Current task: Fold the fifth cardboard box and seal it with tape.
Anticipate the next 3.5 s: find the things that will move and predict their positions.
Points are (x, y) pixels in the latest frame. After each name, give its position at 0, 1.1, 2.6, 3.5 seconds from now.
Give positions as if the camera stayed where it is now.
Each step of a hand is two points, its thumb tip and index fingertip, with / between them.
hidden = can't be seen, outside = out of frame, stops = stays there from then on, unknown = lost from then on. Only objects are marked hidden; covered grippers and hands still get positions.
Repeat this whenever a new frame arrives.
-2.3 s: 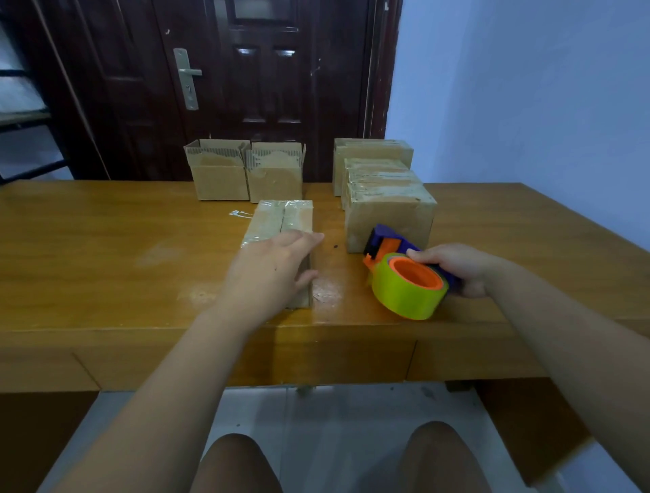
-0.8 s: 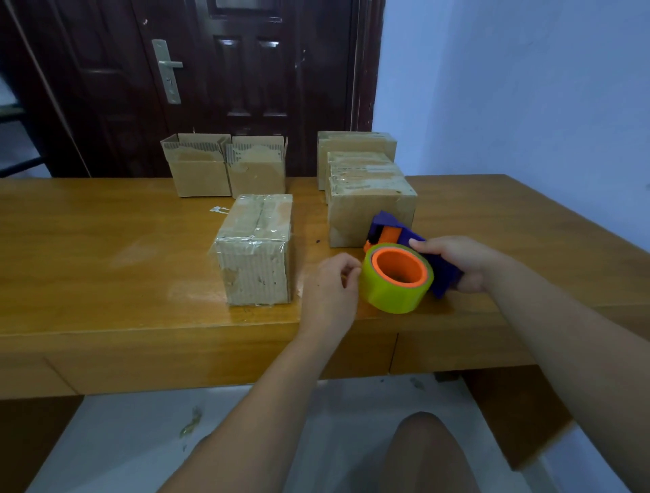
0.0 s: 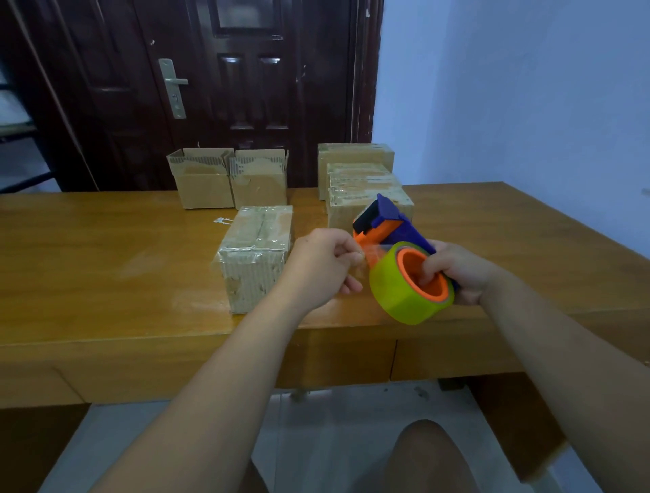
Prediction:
orange and blue tape dispenser with yellow-green roll: (404, 262) (414, 240) (416, 250) (442, 245)
left hand: (358, 252)/(366, 260) (361, 239)/(371, 224) (372, 239)/(373, 232) (321, 196)/(330, 199)
right hand: (421, 286)/(397, 264) (415, 258)/(411, 235) (425, 262)/(400, 247) (463, 274)/(445, 255)

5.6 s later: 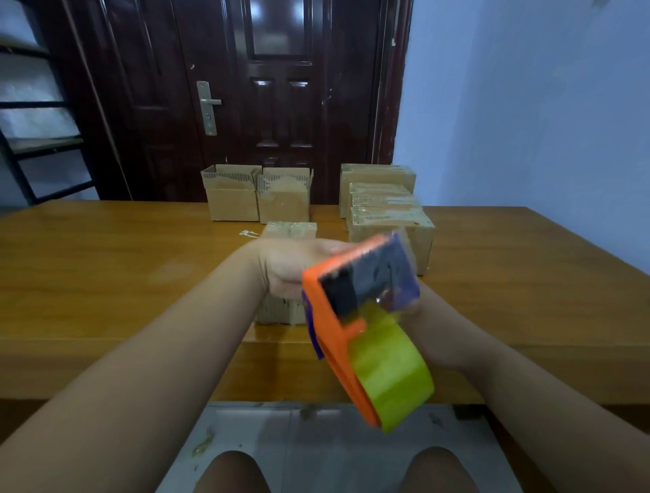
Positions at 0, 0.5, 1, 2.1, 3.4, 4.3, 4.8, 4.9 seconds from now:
small taped cardboard box: (285, 274) (285, 274) (285, 274) (285, 274) (274, 272) (269, 276) (265, 271) (264, 270)

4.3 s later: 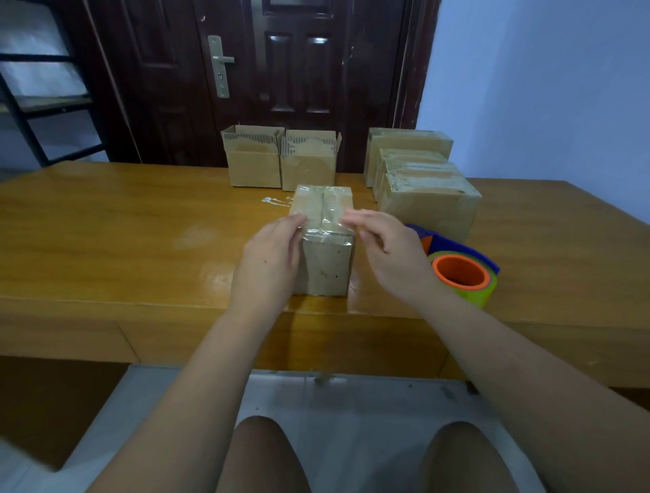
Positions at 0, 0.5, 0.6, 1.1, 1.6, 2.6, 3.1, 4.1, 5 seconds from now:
small taped cardboard box: (322, 240) (316, 238) (316, 237) (315, 236) (315, 236) (314, 238) (315, 238) (331, 183) (530, 140)
left hand: (299, 229)/(302, 210) (271, 249)/(283, 214) (273, 245)/(286, 215) (299, 239)/(297, 227) (305, 239)/(306, 219) (313, 240)/(303, 225) (283, 209)/(283, 201) (310, 201)/(302, 208) (481, 154)/(448, 133)
right hand: (365, 229)/(343, 211) (356, 240)/(334, 216) (356, 240)/(336, 215) (347, 244)/(336, 215) (337, 243)/(332, 224) (336, 242)/(332, 225) (342, 230)/(335, 219) (385, 186)/(374, 191) (626, 107)/(582, 112)

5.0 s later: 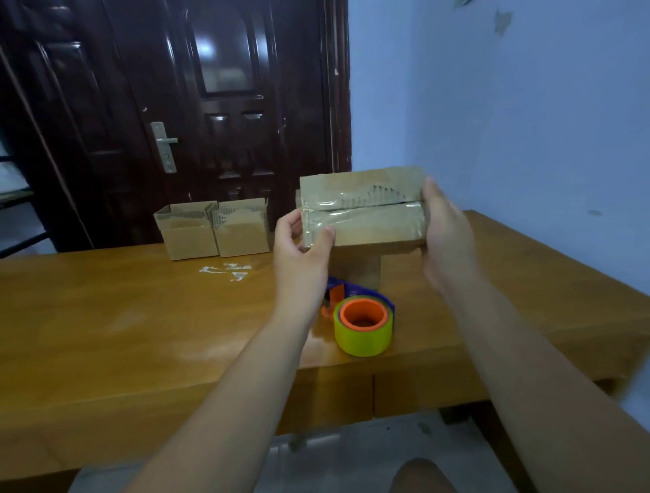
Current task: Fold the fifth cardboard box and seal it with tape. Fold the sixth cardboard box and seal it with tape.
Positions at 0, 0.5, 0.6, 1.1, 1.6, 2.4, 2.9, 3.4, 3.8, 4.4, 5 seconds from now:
small taped cardboard box: (364, 209) (422, 167) (430, 167) (411, 190) (397, 202) (395, 210) stops
small cardboard box with torn flap: (243, 227) (243, 227) (243, 227) (243, 227) (243, 227) (243, 227) (243, 227) (245, 225) (252, 221) (255, 239) (255, 240)
open cardboard box with torn flap: (188, 231) (188, 231) (188, 231) (188, 231) (188, 231) (188, 231) (188, 231) (188, 231) (188, 231) (203, 240) (197, 235)
left hand: (333, 223)/(312, 208) (380, 171)/(369, 163) (390, 168)/(379, 151) (381, 189)/(387, 172) (381, 195)/(380, 184) (355, 179)/(352, 180) (235, 214)/(236, 198) (233, 218)/(236, 209) (244, 215)/(252, 209) (214, 234)/(212, 223) (211, 235)/(209, 242)
right hand: (422, 179)/(402, 182) (453, 161)/(469, 145) (457, 159)/(473, 146) (440, 178)/(449, 177) (423, 194)/(430, 196) (377, 182)/(376, 168) (278, 207)/(269, 196) (275, 219)/(263, 198) (277, 220)/(274, 207) (275, 227)/(281, 227) (261, 233)/(277, 232)

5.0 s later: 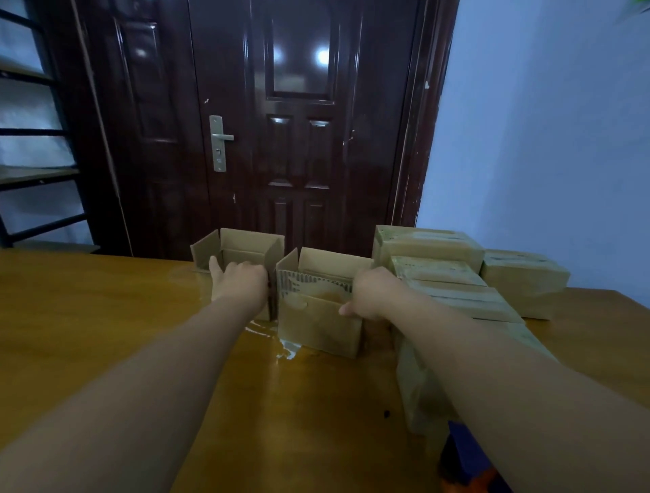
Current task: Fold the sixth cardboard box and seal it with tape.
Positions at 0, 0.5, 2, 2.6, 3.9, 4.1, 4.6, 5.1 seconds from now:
orange and blue tape dispenser with yellow-green roll: (469, 466) (469, 466) (469, 466) (469, 466) (469, 466) outside outside outside
small cardboard box with torn flap: (323, 303) (311, 295) outside (290, 492) outside outside outside outside
left hand: (260, 280)/(256, 291) (251, 249)/(275, 245) outside/(259, 460) (233, 453)/(217, 396) outside/(304, 445) outside/(337, 441) outside/(333, 444) (367, 485)/(356, 448)
right hand: (339, 301)/(360, 298) (331, 309)/(359, 312) outside/(376, 399) (351, 487)/(376, 401) outside/(503, 413) outside/(533, 470) outside outside

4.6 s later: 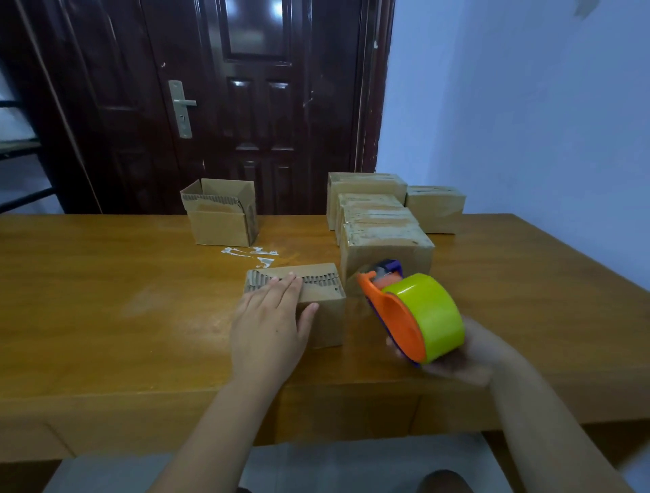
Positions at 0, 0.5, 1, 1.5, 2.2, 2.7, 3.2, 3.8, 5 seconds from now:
orange and blue tape dispenser with yellow-green roll: (411, 311) (417, 281) (348, 226) (321, 226) (319, 230) (333, 231) (325, 217) (306, 238) (294, 245)
small cardboard box with torn flap: (299, 305) (301, 311) (300, 312) (296, 308) (298, 308) (293, 311) (282, 312) (276, 309) (269, 313)
left hand: (311, 307)/(291, 283) (306, 286)/(303, 280) (289, 260)/(310, 259) (295, 230)/(297, 229) (305, 257)/(280, 222) (301, 286)/(287, 226) (279, 286)/(280, 277) (266, 278)/(246, 273) (200, 268)/(208, 263)
right hand: (416, 330)/(399, 331) (407, 290)/(379, 287) (350, 232)/(346, 226) (333, 231)/(330, 195) (334, 242)/(323, 206) (347, 244)/(334, 207) (337, 231)/(335, 189) (328, 250)/(311, 216) (320, 253)/(298, 221)

